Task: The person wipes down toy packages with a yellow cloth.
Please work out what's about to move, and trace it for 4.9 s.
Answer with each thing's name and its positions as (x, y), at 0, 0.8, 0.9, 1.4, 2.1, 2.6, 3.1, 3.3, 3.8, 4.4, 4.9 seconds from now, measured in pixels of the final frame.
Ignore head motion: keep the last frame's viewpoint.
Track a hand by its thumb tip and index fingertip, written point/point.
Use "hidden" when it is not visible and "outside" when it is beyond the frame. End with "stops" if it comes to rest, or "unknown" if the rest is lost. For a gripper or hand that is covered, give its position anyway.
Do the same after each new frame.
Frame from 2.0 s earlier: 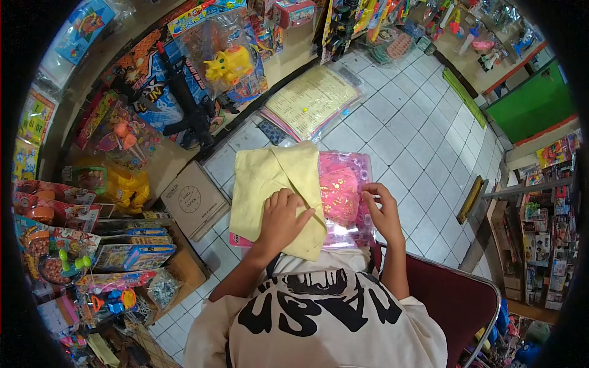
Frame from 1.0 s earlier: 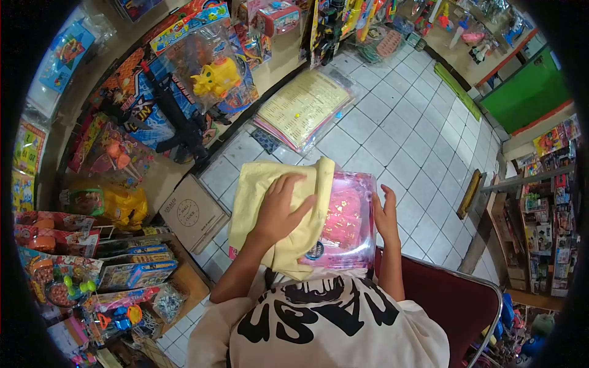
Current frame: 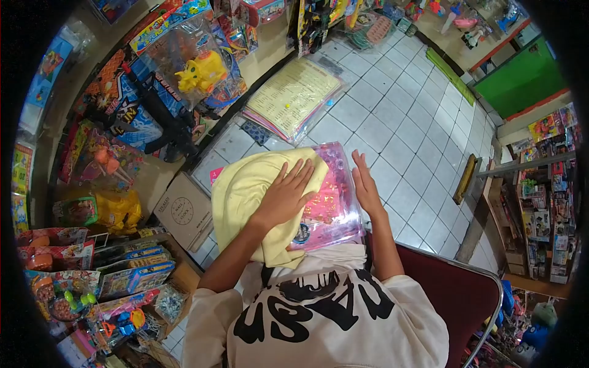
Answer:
yellow cloth: (260, 198) (255, 204) (249, 213) (255, 217) (254, 224) (250, 217) (249, 221) (258, 221) (255, 215) (262, 214) (256, 219)
packaged doll in pink dress: (320, 199) (304, 202) (295, 204) (290, 203) (287, 197) (288, 195) (289, 192) (293, 195) (303, 202) (295, 198) (292, 185)
left hand: (314, 193)/(311, 165) (256, 230)/(258, 227) (214, 215)/(230, 213) (255, 192)/(237, 164) (299, 255)/(309, 233) (297, 177)/(299, 153) (297, 221)/(308, 197) (277, 161)/(275, 128) (312, 195)/(318, 172) (275, 142)/(277, 121) (317, 222)/(329, 205)
right hand: (353, 171)/(355, 153) (334, 201)/(341, 173) (334, 200)/(340, 173) (337, 197)/(340, 172) (340, 193)/(339, 172) unknown

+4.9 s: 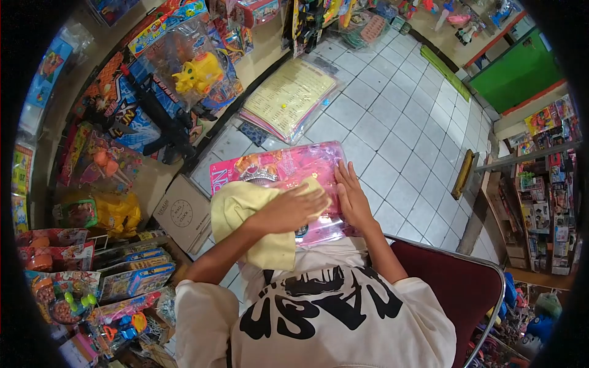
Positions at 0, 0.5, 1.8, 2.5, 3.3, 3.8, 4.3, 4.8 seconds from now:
yellow cloth: (255, 216) (257, 240) (264, 211) (244, 245) (234, 233) (232, 250) (232, 257) (238, 257)
packaged doll in pink dress: (290, 181) hidden (300, 194) (290, 201) (279, 208) (278, 210) stops
left hand: (316, 218)/(328, 200) (286, 231)/(293, 234) (297, 147)/(290, 149) (206, 202)/(205, 209) (246, 175)/(248, 164) (239, 228)/(229, 210) (218, 248)/(219, 231) (213, 251)/(224, 246)

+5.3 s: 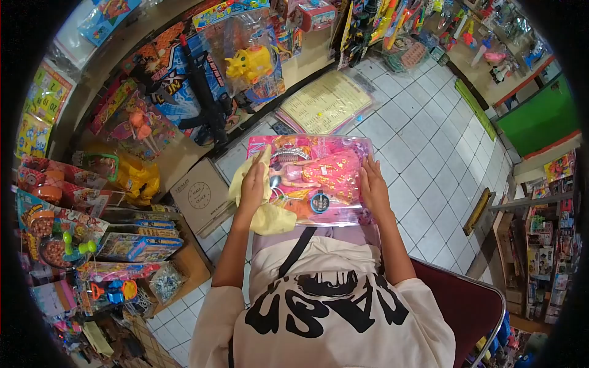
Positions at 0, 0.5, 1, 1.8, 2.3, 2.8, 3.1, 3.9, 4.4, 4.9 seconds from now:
yellow cloth: (259, 198) (247, 196) (248, 194) (249, 193) (249, 203) (246, 207) (249, 220) (296, 181) (290, 190) (294, 190)
packaged doll in pink dress: (311, 180) (309, 181) (309, 180) (310, 181) (306, 180) (309, 186) (308, 186) (323, 177) (320, 172) (313, 164)
left hand: (263, 167)/(264, 156) (254, 233)/(260, 225) (288, 211)/(292, 198) (291, 218)/(297, 211) (237, 166)/(236, 157) (266, 218)/(261, 207) (291, 249)/(291, 236) (359, 192)/(368, 178) (323, 229)/(324, 226) (356, 203)/(361, 173)
right hand: (362, 172)/(365, 160) (361, 173)/(363, 161) (361, 173)/(363, 160) (361, 175)/(365, 160) (358, 173)/(361, 158) (363, 175)/(364, 162) (363, 175)/(363, 163) (397, 170)/(384, 155) (390, 165)/(378, 154) (342, 212)/(347, 180)

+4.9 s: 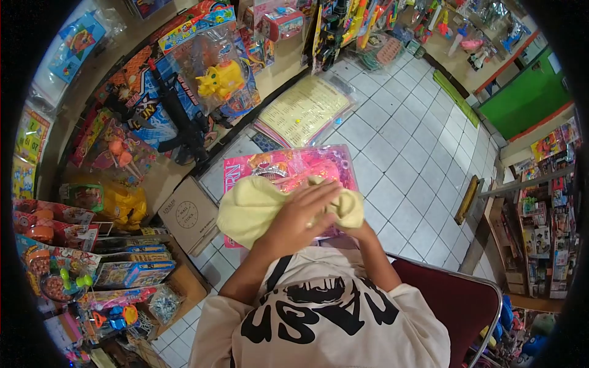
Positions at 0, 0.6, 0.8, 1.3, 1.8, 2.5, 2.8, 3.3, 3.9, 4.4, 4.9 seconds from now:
yellow cloth: (271, 209) (305, 214) (319, 211) (339, 187) (332, 184) (336, 192) (337, 189) (334, 185) (310, 194) (314, 192) (319, 187)
packaged doll in pink dress: (290, 179) (286, 179) (285, 178) (287, 195) (284, 194) (282, 194) (286, 196) (286, 195) (284, 183) (286, 185) (289, 198)
left hand: (333, 219)/(336, 187) (280, 209)/(276, 199) (261, 197)/(260, 184) (261, 186)/(256, 172) (258, 191)/(253, 174) (248, 179)/(242, 165) (220, 189)/(218, 182) (226, 195)/(224, 183) (226, 196)/(224, 183) (228, 194)/(221, 182) (229, 192)/(221, 181)
right hand: (323, 225)/(326, 191) (308, 220)/(313, 169) (274, 229)/(264, 193) (365, 162)/(354, 159) (305, 159)/(309, 142) (314, 149)/(318, 149) (317, 141)/(311, 127) (286, 140)/(284, 130) (272, 216)/(259, 209) (258, 214)/(250, 204) (250, 192)/(245, 182)

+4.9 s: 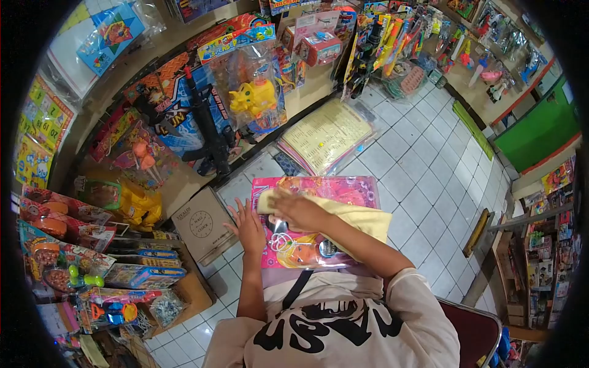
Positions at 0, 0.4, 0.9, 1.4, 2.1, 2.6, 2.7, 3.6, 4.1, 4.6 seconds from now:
yellow cloth: (345, 218) (355, 229) (348, 223) (360, 224) (396, 217) (373, 224) (375, 220) (393, 243) (389, 245) (396, 251)
left hand: (255, 212)/(247, 200) (254, 214)/(249, 203) (254, 214)/(252, 203) (255, 217)/(251, 203) (253, 217)/(251, 203) (279, 202)/(274, 185) (337, 226)/(335, 200) (353, 262)/(358, 219) (357, 262)/(354, 215) (350, 240)/(350, 214)
right hand: (277, 216)/(273, 206) (341, 189)/(342, 186) (311, 184)/(313, 175) (380, 184)/(381, 189) (421, 192)/(414, 186) (383, 181)/(382, 176) (390, 180)/(391, 171) (378, 226)/(381, 214) (374, 242)/(383, 222) (386, 253)/(393, 237)

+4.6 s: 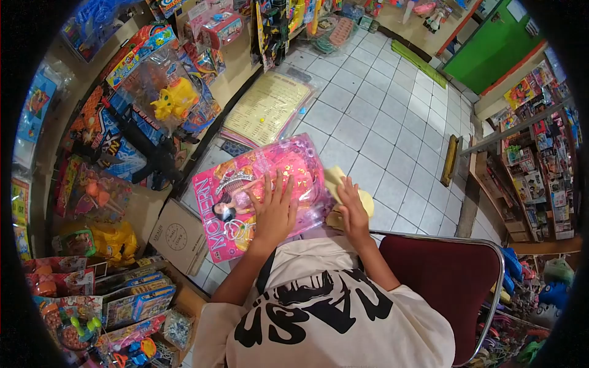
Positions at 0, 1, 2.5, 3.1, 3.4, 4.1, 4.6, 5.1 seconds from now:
yellow cloth: (348, 200) (368, 151) (111, 143) stops
packaged doll in pink dress: (259, 195) (265, 195) (241, 205) (246, 97) (283, 29) hidden hidden hidden
left hand: (298, 203)/(289, 177) (207, 220)/(206, 219) (204, 223)/(200, 220) (196, 93)/(198, 74) outside unknown
right hand: (338, 205)/(339, 186) (389, 119)/(384, 104) (135, 218)/(130, 215) (297, 51)/(290, 58) (346, 24)/(336, 26) unknown

